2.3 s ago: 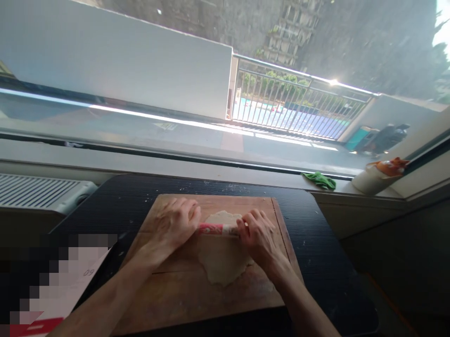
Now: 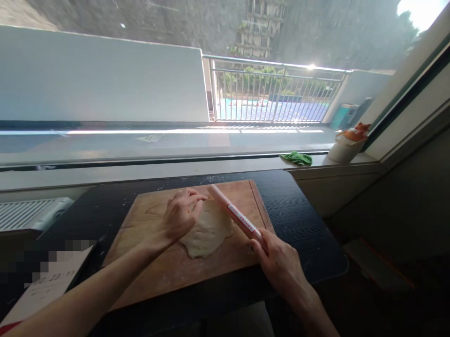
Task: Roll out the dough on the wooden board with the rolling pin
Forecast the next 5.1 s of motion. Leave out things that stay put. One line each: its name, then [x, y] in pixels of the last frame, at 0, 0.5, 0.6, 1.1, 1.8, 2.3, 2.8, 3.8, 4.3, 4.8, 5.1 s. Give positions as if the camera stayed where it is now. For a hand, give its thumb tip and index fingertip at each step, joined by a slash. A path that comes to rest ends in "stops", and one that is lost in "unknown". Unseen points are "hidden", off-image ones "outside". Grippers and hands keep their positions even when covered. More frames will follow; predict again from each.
wooden rolling pin with red and white label: [238, 216] [238, 217] [239, 216] [237, 218] [241, 236] [241, 237] [234, 244] [159, 245] [156, 247] stops
left hand: [203, 200]/[207, 199] [201, 227]/[207, 224] [195, 232]/[205, 226] [196, 229]/[201, 233] [241, 189]/[236, 179] [240, 190]/[235, 181] [224, 203]/[227, 194] [148, 260]/[152, 242] [148, 258]/[156, 235] [151, 257]/[158, 236] [155, 252]/[157, 233]
right hand: [257, 243]/[254, 237] [258, 241]/[255, 239] [258, 242]/[256, 239] [258, 242]/[255, 239] [258, 266]/[257, 247] [266, 270]/[260, 249] [266, 284]/[262, 259] [191, 235]/[198, 230] [184, 209]/[187, 201] [180, 207]/[183, 200] [180, 204]/[185, 201]

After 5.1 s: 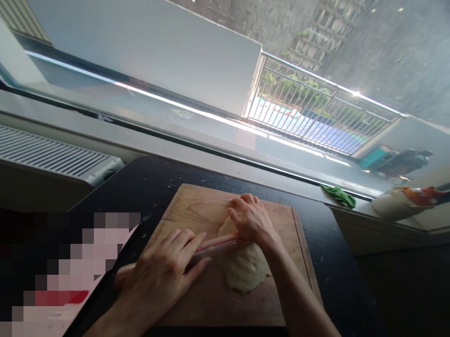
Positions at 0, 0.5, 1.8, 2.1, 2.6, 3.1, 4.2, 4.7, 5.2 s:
wooden rolling pin with red and white label: [200, 249] [202, 257] [198, 258] [198, 259] [200, 261] [200, 261] [199, 261] stops
left hand: [202, 255]/[206, 234] [204, 260]/[207, 242] [225, 252]/[225, 236] [228, 258]/[225, 232] [227, 255]/[226, 233] [225, 256]/[227, 231] [229, 257]/[228, 236] [228, 259]/[229, 238] [219, 265]/[223, 243]
right hand: [231, 208]/[233, 204] [235, 213]/[237, 214] [239, 212]/[238, 211] [242, 214]/[240, 213] [239, 215]/[238, 219] [240, 217]/[237, 214] [246, 216]/[237, 217] [240, 216]/[231, 209] [238, 215]/[232, 209]

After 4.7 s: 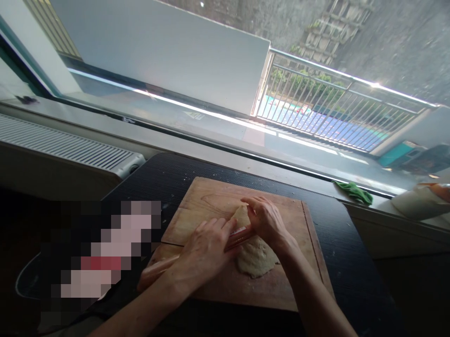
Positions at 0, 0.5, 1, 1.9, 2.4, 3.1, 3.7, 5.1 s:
wooden rolling pin with red and white label: [211, 248] [213, 249] [213, 249] [219, 252] [216, 249] [268, 233] stops
left hand: [238, 245]/[239, 227] [230, 250]/[234, 231] [215, 254]/[229, 232] [224, 252]/[231, 232] [200, 266]/[217, 242] [254, 215]/[251, 202] [250, 209]/[249, 198] [246, 217]/[244, 204]
right hand: [250, 207]/[240, 200] [247, 206]/[242, 200] [235, 213]/[231, 203] [232, 205]/[231, 191] [243, 210]/[237, 203] [282, 228]/[274, 223] [284, 223]/[277, 216] [283, 239]/[279, 225]

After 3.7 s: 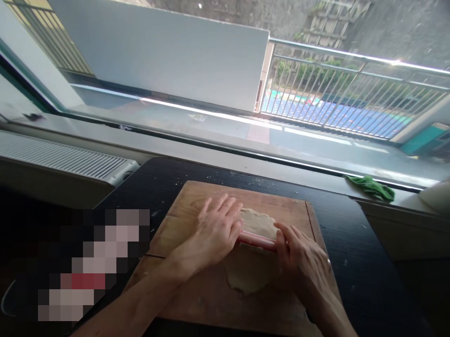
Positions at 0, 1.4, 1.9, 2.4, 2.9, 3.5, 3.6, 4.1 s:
wooden rolling pin with red and white label: [264, 242] [261, 244] [261, 253] [261, 253] [261, 256] [258, 261] [254, 274] [259, 261]
left hand: [242, 215]/[243, 201] [238, 224]/[237, 209] [236, 230]/[237, 213] [237, 230]/[237, 214] [237, 231]/[237, 215] [233, 233]/[233, 212] [225, 252]/[229, 227] [239, 227]/[237, 209]
right hand: [282, 230]/[275, 221] [280, 249]/[276, 232] [274, 265]/[277, 241] [275, 270]/[276, 246] [275, 278]/[277, 253] [274, 276]/[277, 250] [277, 303]/[277, 270] [282, 264]/[281, 245]

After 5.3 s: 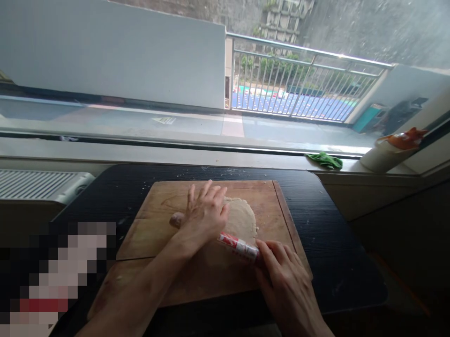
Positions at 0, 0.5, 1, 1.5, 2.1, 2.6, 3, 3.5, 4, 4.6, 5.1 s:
wooden rolling pin with red and white label: [236, 245] [237, 243] [237, 237] [237, 236] [236, 235] [243, 223] [241, 228] [238, 231] [239, 231] [236, 231] [186, 239]
left hand: [225, 200]/[225, 187] [223, 215]/[224, 202] [233, 200]/[231, 190] [236, 193]/[235, 185] [235, 210]/[241, 196] [248, 189]/[247, 183] [248, 201]/[246, 188] [240, 203]/[239, 194] [237, 198]/[236, 188] [217, 217]/[222, 209] [168, 264]/[171, 248]
right hand: [261, 263]/[255, 242] [254, 258]/[254, 238] [253, 257]/[254, 236] [254, 256]/[253, 235] [257, 254]/[257, 228] [258, 242]/[258, 225] [258, 245]/[258, 230] [255, 253]/[255, 236] [265, 256]/[262, 235] [262, 234]/[260, 220] [207, 190]/[210, 187]

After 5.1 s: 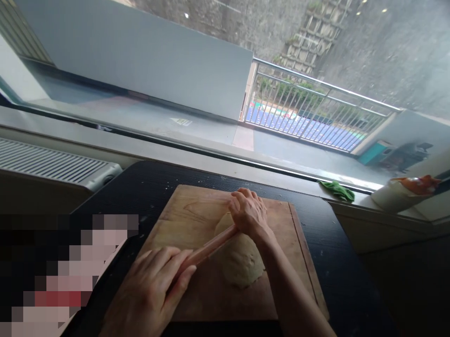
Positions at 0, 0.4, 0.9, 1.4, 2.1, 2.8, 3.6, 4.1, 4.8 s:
wooden rolling pin with red and white label: [209, 248] [207, 246] [206, 247] [206, 248] [202, 241] [202, 239] [205, 243] [204, 239] [203, 237]
left hand: [191, 272]/[194, 255] [184, 271]/[190, 251] [170, 274]/[182, 251] [169, 278]/[182, 252] [170, 270]/[175, 250] [172, 272]/[175, 248] [173, 275]/[177, 251] [176, 271]/[177, 250] [173, 273]/[175, 251]
right hand: [233, 202]/[233, 198] [229, 199]/[230, 197] [225, 195]/[227, 189] [226, 196]/[226, 192] [216, 188]/[220, 183] [214, 193]/[218, 189] [222, 195]/[225, 188] [221, 190]/[226, 182] [226, 194]/[226, 186]

